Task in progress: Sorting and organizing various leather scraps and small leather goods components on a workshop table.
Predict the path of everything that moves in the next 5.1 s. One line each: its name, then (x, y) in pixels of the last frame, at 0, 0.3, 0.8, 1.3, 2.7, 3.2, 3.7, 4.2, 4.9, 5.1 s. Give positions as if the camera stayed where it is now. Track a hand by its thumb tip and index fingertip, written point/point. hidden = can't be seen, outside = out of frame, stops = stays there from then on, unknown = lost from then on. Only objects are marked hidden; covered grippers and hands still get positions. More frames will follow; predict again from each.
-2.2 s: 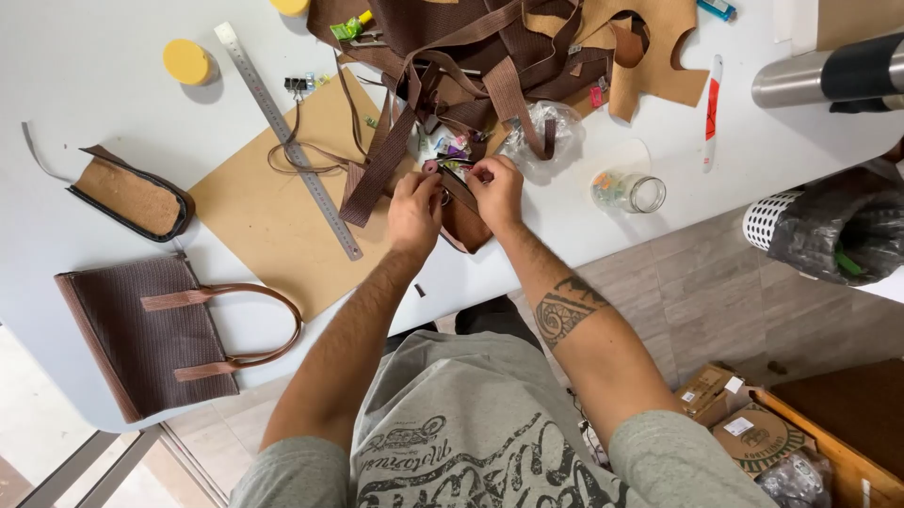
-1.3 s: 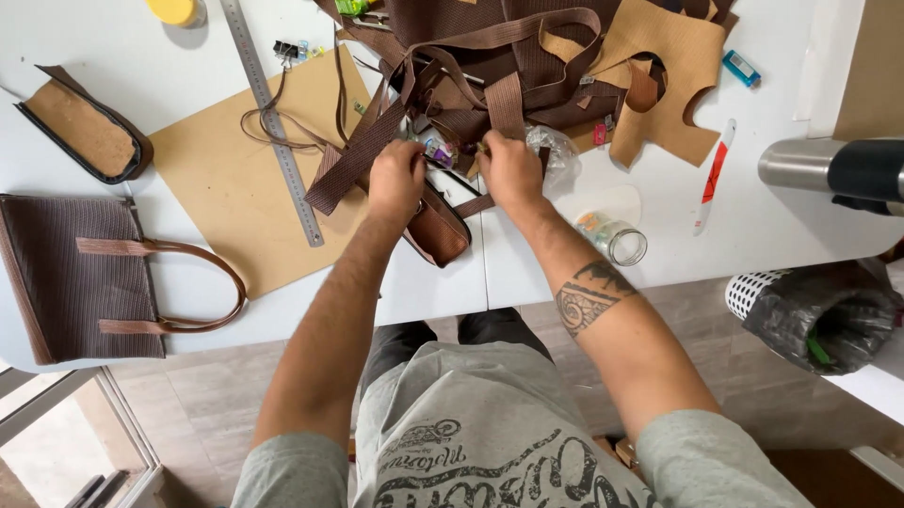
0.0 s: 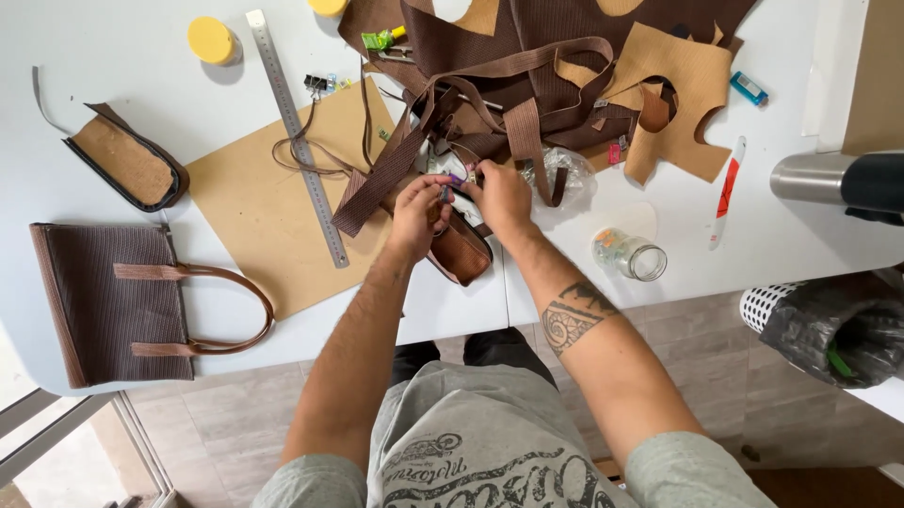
bunch of colored binder clips: (456, 181) (461, 179) (469, 177) hidden (474, 179) (530, 215) (443, 193) (358, 172) (334, 164) (321, 163)
left hand: (438, 185)/(448, 179) (469, 177)/(477, 170) (460, 194)/(456, 188) (424, 176)/(418, 175) (435, 177)/(442, 170) (443, 167)/(448, 172) (438, 201)/(454, 191) (345, 160)/(358, 144) (313, 138)/(339, 132) (305, 139)/(325, 132)
right hand: (461, 189)/(473, 178) (498, 184)/(498, 186) (477, 176)/(472, 161) (479, 173)/(481, 174) (473, 189)/(474, 185) (553, 186)/(528, 191) (444, 227)/(423, 242) (344, 116)/(351, 95) (317, 147)/(321, 138) (331, 96)/(320, 65)

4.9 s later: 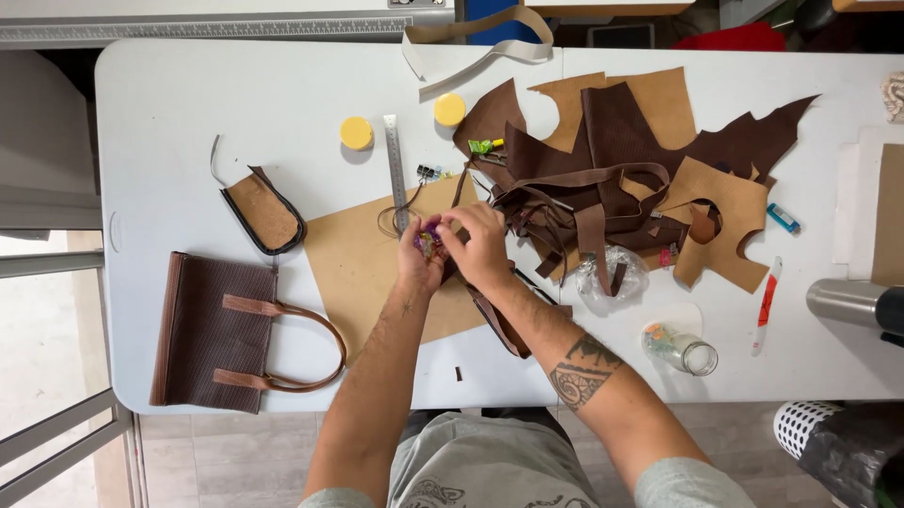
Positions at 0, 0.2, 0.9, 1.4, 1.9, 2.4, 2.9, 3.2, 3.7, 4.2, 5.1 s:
bunch of colored binder clips: (428, 240) (422, 238) (436, 232) (578, 290) (747, 359) (730, 340) (701, 330) hidden hidden hidden hidden
clear glass jar: (679, 349) (679, 349) (679, 349) (679, 349) (679, 349) (662, 330) (660, 325) (664, 324) (652, 319) stops
pink binder clip: (665, 257) (665, 257) (665, 257) (665, 257) (665, 257) (665, 257) (665, 257) (665, 257) (666, 261) (666, 265) (703, 232)
left hand: (416, 218)/(436, 215) (413, 218)/(430, 215) (427, 207)/(444, 205) (655, 313)/(667, 287) (706, 326)/(749, 296) (656, 348)/(676, 309) (672, 340)/(678, 299) (675, 340)/(677, 302) (670, 364)/(678, 313) (548, 268)/(555, 245) (499, 252)/(494, 244)
right hand: (436, 227)/(441, 221) (439, 188)/(436, 165) (443, 227)/(436, 222) (635, 265)/(607, 256) (776, 346)/(766, 337) (758, 325)/(743, 318) (720, 311)/(712, 308) (721, 314)/(711, 306) (660, 262)/(671, 243) (660, 267)/(669, 261) (716, 219)/(706, 215)

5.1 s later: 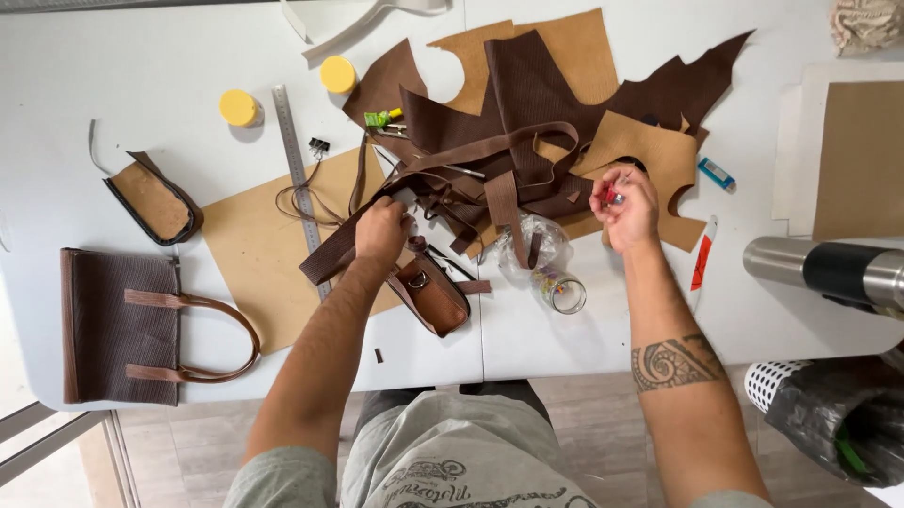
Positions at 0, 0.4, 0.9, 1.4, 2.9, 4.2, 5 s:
small rolled-up leather strip: (417, 244) (417, 244) (417, 244) (417, 244) (417, 244) (417, 244) (405, 299)
left hand: (410, 225)/(404, 216) (429, 214)/(417, 187) (414, 228)/(417, 221) (387, 225)/(404, 219) (520, 368)/(520, 360) (417, 274)/(412, 262) (397, 317)/(383, 284)
right hand: (616, 179)/(609, 175) (438, 216)/(426, 199) (428, 197)/(431, 185) (446, 191)/(447, 192) (506, 310)/(491, 321) (462, 432)/(469, 415) (409, 333)/(412, 302)

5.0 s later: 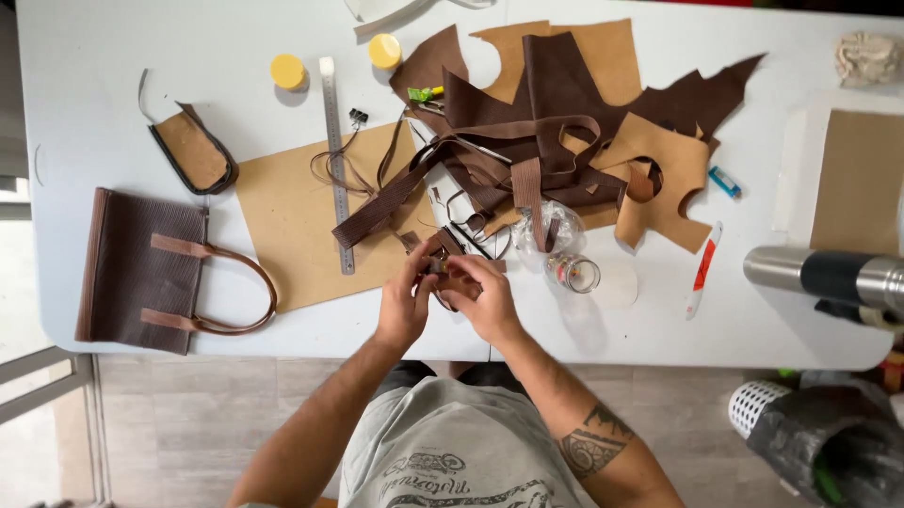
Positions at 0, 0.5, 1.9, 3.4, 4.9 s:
small rolled-up leather strip: (435, 265) (361, 273) (263, 125) (254, 147) (254, 147)
tan leather scrap with round cutouts: (655, 176) (655, 176) (655, 176) (744, 137) hidden
left hand: (432, 275)/(424, 241) (355, 274)/(350, 254) (261, 130)/(258, 126) (482, 276)/(450, 186) (407, 332)/(397, 302)
right hand: (442, 291)/(449, 260) (362, 276)/(358, 267) (319, 259)/(322, 244) (749, 161)/(782, 142) outside

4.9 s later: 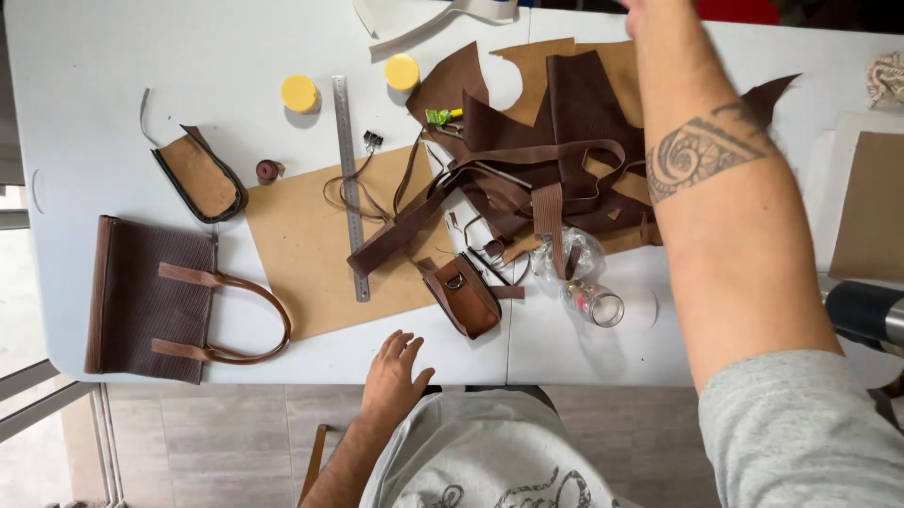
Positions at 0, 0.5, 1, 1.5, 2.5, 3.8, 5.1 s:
wide dark brown textured leather strap: (391, 236) (391, 236) (367, 255) (337, 252) (344, 271) stops
long looped brown leather strap: (537, 154) (538, 163) (554, 163) stops
slim silver craft knife: (504, 175) (504, 175) (557, 184) (466, 249) (260, 261) (250, 270) (250, 270)
brown leather gusset with metal D-ring: (463, 295) (463, 295) (463, 295) (463, 295) (463, 295) (467, 291) (217, 181)
left hand: (429, 371)/(419, 340) (416, 293)/(404, 258) (400, 246)/(403, 217) (377, 267)/(361, 227) (266, 270)/(262, 274) (325, 312)/(311, 297) (377, 159)/(384, 140)
right hand: (584, 14)/(601, 2) (528, 181)/(529, 172) (579, 196)/(578, 193) (467, 273)/(471, 266) (421, 322)/(420, 314) (456, 327)/(464, 333) (451, 368)/(446, 360)

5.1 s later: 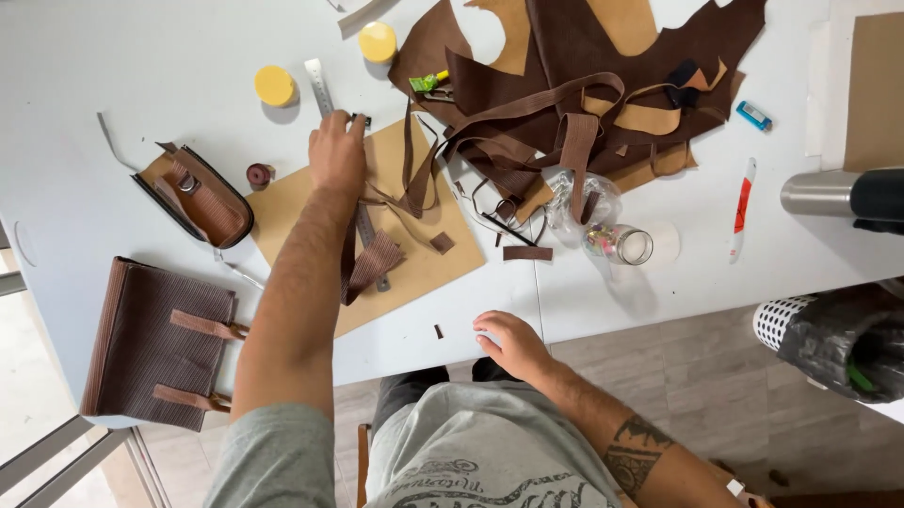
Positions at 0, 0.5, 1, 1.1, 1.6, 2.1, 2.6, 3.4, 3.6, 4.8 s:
black binder clip: (362, 120) (544, 269) hidden hidden hidden hidden hidden hidden hidden hidden
wide dark brown textured leather strap: (364, 262) (364, 262) (364, 262) (364, 262) (364, 262) (364, 262) (364, 262) (364, 262) (364, 262) (735, 229)
clear plastic bag of hardware: (582, 206) (582, 206) (582, 206) (582, 206) (571, 205) (565, 207) (511, 226) (104, 209) (106, 218) (106, 218)
left hand: (358, 140)/(361, 118) (537, 273)/(548, 264) (559, 320)/(565, 301) (553, 302)/(560, 277) (552, 237)/(579, 201) (553, 206)/(556, 209) (542, 239)/(514, 214) (75, 208)/(30, 177) (227, 231)/(207, 214) (423, 202)/(419, 163)
right hand: (481, 336)/(475, 329) (551, 269)/(532, 264) (663, 227)/(659, 222) (687, 216)/(683, 211) (609, 202)/(609, 197) (606, 210)/(601, 204) (522, 214)/(524, 217) (483, 292)/(479, 292) (438, 291)/(433, 287) (775, 228)/(770, 218)

